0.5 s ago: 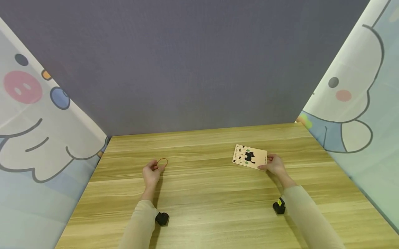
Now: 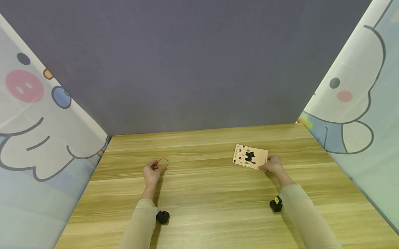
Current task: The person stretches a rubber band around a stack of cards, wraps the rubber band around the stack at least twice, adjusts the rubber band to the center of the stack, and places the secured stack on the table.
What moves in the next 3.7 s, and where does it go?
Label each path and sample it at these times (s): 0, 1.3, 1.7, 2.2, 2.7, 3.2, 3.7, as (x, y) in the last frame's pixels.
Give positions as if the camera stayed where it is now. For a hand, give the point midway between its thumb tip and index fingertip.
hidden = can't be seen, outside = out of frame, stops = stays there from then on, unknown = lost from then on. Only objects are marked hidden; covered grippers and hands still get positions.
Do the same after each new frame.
stack of cards with black cat picture: (251, 157) (251, 156) (251, 156) (251, 155) (248, 154) (239, 152) (230, 152)
red rubber band: (163, 163) (164, 164) (167, 163) (167, 164) (172, 165) (179, 163) (184, 160)
left hand: (158, 166) (155, 168) (159, 164) (163, 161) (171, 162) (176, 163) (180, 162)
right hand: (265, 167) (268, 162) (269, 160) (270, 158) (268, 158) (259, 157) (250, 156)

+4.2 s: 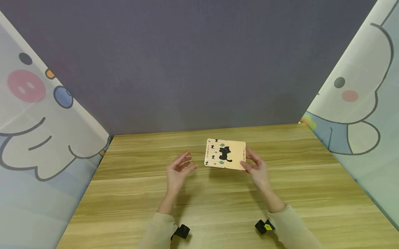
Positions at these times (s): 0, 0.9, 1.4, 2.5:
stack of cards with black cat picture: (226, 154) (219, 155) (217, 160) (213, 168)
red rubber band: (190, 161) (200, 158) (202, 157) (199, 163)
left hand: (191, 161) (202, 159) (201, 158) (193, 132)
right hand: (246, 158) (238, 160) (235, 162) (231, 166)

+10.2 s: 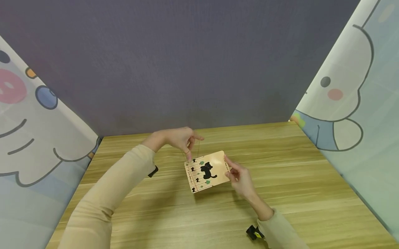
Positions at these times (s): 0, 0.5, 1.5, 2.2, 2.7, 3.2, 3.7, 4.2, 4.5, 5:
stack of cards with black cat picture: (208, 171) (209, 169) (213, 161) (217, 158) (218, 156) (219, 152) (221, 150) (223, 148) stops
red rubber band: (193, 167) (194, 166) (196, 160) (200, 157) (202, 156) (202, 151) (204, 149) (206, 147) stops
left hand: (190, 159) (196, 156) (202, 157) (206, 159) (205, 159) (204, 154) (203, 153) (205, 153) (203, 151) (202, 147)
right hand: (226, 168) (227, 167) (230, 162) (235, 160) (238, 159) (239, 156) (242, 154) (246, 151) stops

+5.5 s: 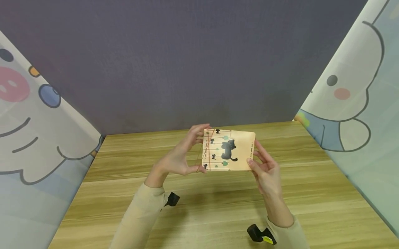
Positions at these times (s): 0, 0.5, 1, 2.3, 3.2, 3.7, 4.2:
stack of cards with black cat picture: (229, 150) (229, 150) (230, 149) (224, 141) (214, 139) (212, 137) (210, 139)
red rubber band: (209, 149) (210, 149) (212, 148) (207, 137) (198, 137) stops
left hand: (207, 151) (208, 150) (205, 148) (194, 150) (196, 159) (196, 158) (201, 157)
right hand: (253, 152) (255, 152) (254, 151) (249, 147) (236, 141) (234, 138) (233, 139)

